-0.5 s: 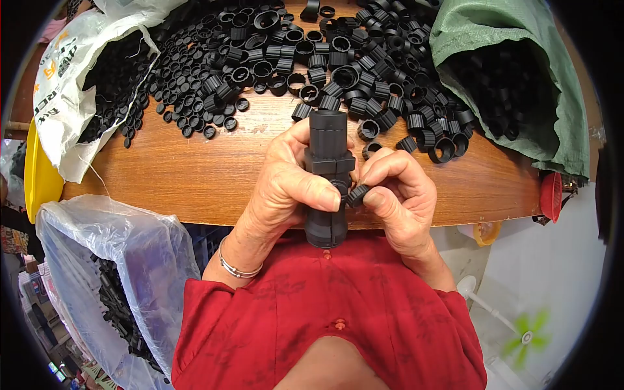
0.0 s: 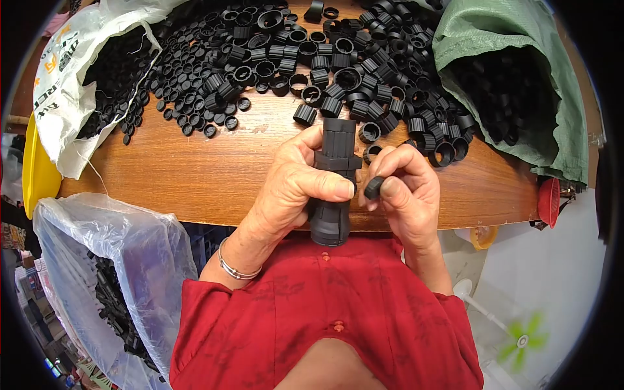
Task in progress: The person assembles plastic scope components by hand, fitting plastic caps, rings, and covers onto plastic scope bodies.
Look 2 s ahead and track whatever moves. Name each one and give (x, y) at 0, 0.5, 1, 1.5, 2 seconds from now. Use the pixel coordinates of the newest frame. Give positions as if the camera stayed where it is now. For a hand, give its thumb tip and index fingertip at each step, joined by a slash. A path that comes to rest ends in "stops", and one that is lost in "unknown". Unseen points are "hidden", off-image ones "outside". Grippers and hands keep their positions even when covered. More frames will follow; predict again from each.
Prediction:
black plastic scope body: (334, 179) (343, 175) (335, 169) (318, 160) (327, 154)
small black ribbed cap: (374, 188) (358, 187) (342, 187) hidden hidden
left hand: (351, 194)/(350, 141) (369, 201)/(360, 131) (370, 205)/(353, 141) (341, 176)/(332, 123) (336, 181)/(340, 115)
right hand: (382, 184)/(382, 172) (363, 183)/(368, 173) (362, 189)/(357, 179) (320, 225)/(356, 172) (315, 212)/(350, 171)

